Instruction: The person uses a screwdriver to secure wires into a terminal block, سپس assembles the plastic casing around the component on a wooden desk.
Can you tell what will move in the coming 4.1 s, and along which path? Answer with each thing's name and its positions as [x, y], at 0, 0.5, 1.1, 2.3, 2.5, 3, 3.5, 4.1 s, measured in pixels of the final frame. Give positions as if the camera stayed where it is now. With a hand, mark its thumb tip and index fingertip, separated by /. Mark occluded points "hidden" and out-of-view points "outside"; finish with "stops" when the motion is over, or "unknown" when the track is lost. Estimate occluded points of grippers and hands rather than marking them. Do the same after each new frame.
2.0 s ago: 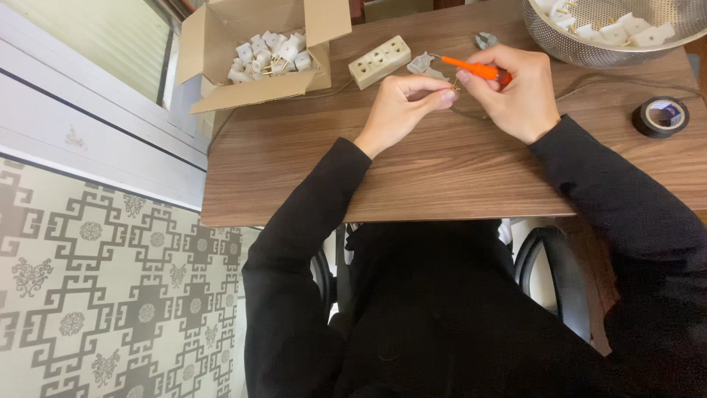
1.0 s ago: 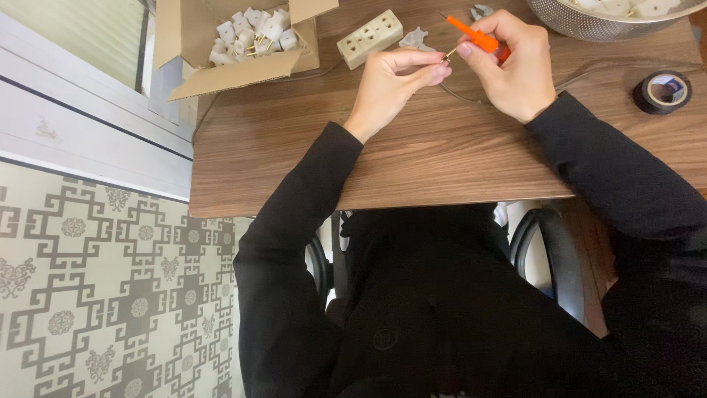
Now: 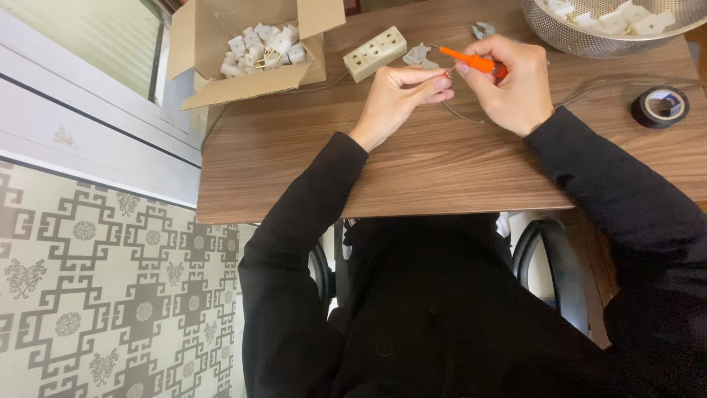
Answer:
orange screwdriver: [475, 62] [471, 64] [489, 41] [475, 54] stops
thin grey-brown electrical cable: [462, 116] [461, 116] [457, 103] [455, 93] [456, 93] [455, 94] [455, 97] [456, 100]
brass plug pin: [451, 71] [450, 71] [434, 47] [415, 37] [415, 36] [416, 38] [419, 40] [423, 42]
left hand: [445, 85]/[450, 71] [446, 83]/[453, 71] [430, 66]/[440, 57] [411, 53]/[425, 49] [411, 53]/[425, 45] [412, 56]/[423, 46] [415, 59]/[426, 46] [416, 59]/[428, 51]
right hand: [461, 62]/[464, 65] [458, 65]/[461, 65] [493, 47]/[498, 41] [475, 55]/[481, 52] [475, 55]/[481, 50] [474, 61]/[480, 51] [480, 60]/[480, 60] [475, 57]/[481, 53]

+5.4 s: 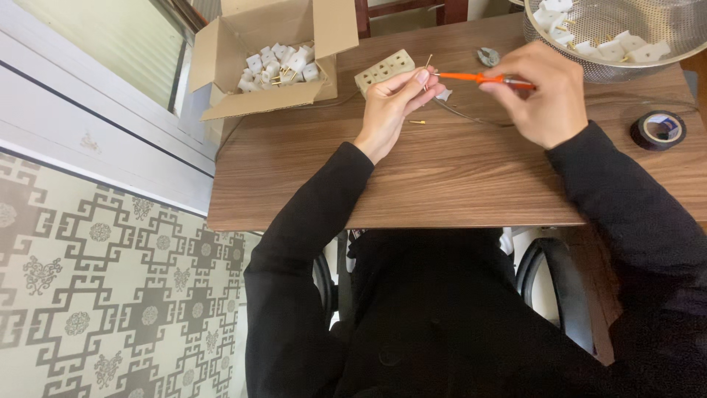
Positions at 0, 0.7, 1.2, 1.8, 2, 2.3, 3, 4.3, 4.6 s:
orange screwdriver: [482, 78] [478, 82] [478, 82] [486, 72] [486, 75] [479, 83] [472, 86] [472, 90] [484, 66]
right hand: [477, 82]/[487, 76] [488, 73]/[488, 81] [488, 74]/[490, 89] [491, 77]/[500, 62] [486, 78]/[498, 72] [486, 77]/[491, 86] [483, 84]/[480, 98] [475, 91]/[477, 95] [491, 71]/[492, 80]

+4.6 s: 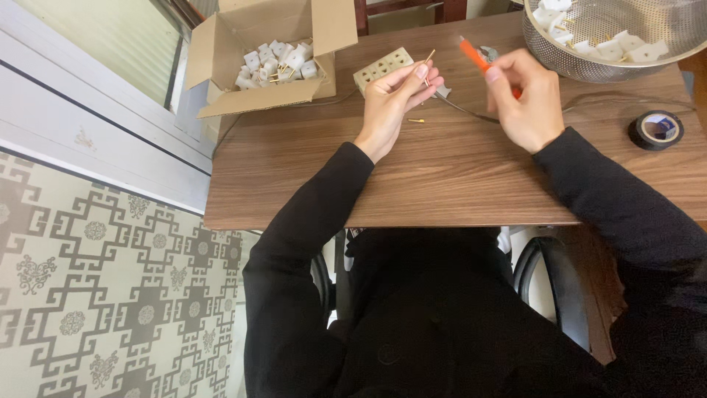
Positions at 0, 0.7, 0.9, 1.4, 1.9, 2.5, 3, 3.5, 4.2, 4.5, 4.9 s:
orange screwdriver: [483, 64] [472, 72] [477, 71] [479, 71] [479, 71] [482, 47] [498, 66] [495, 73] [485, 70] [487, 69] [493, 74]
thin grey-brown electrical cable: [462, 109] [444, 89] [449, 88] [452, 84] [452, 84] [470, 108] [470, 107] [469, 108] [465, 110] [467, 112] [467, 116]
left hand: [423, 72]/[430, 60] [437, 76]/[446, 64] [433, 78]/[439, 65] [430, 75]/[437, 67] [435, 79]/[441, 71] [430, 76]/[438, 73] [435, 80]/[440, 76] [435, 81]/[440, 77] [433, 82]/[437, 73] [432, 80]/[437, 74] [433, 81]/[441, 82]
right hand: [489, 69]/[491, 79] [443, 85]/[449, 98] [450, 84]/[458, 96] [454, 83]/[460, 92] [452, 84]/[460, 93] [492, 52]/[490, 50] [491, 68]/[495, 63] [483, 73]/[488, 71] [486, 69]/[490, 64] [488, 70]/[488, 61] [495, 74]/[502, 61]

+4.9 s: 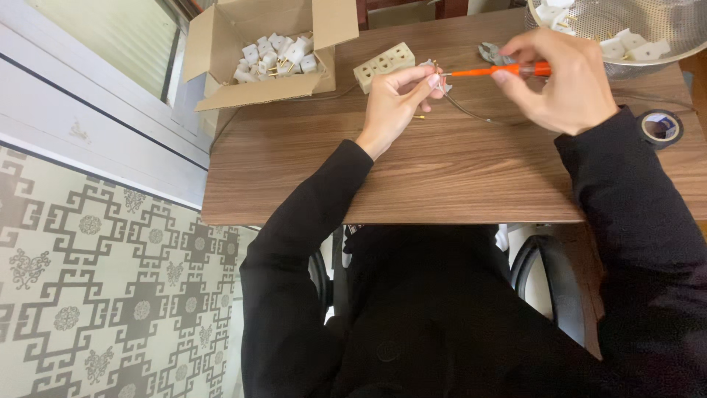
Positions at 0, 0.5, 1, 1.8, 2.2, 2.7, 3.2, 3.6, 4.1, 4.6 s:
orange screwdriver: [497, 71] [497, 63] [497, 60] [494, 59] [491, 37] [461, 58] [461, 57] [459, 68] [451, 85] [455, 86]
thin grey-brown electrical cable: [470, 113] [468, 110] [469, 111] [471, 97] [472, 94] [447, 71] [448, 74] [447, 84] [448, 99] [449, 104]
brass plug pin: [435, 66] [432, 64] [431, 65] [425, 56] [421, 55] [432, 63] [432, 69] [423, 78] [438, 104] [431, 109]
left hand: [436, 77]/[444, 78] [434, 74]/[438, 69] [432, 75]/[437, 69] [429, 68]/[435, 58] [428, 64]/[434, 59] [437, 69]/[438, 62] [442, 79]/[441, 70] [442, 84]/[442, 59] [446, 93]/[449, 86] [444, 99]/[450, 94]
right hand: [499, 70]/[506, 57] [508, 63]/[526, 50] [505, 61]/[514, 54] [499, 57]/[505, 53] [483, 48]/[481, 34] [448, 62]/[456, 67] [449, 66]/[456, 70] [446, 81]/[448, 85] [447, 102]/[449, 105] [453, 103]/[445, 99]

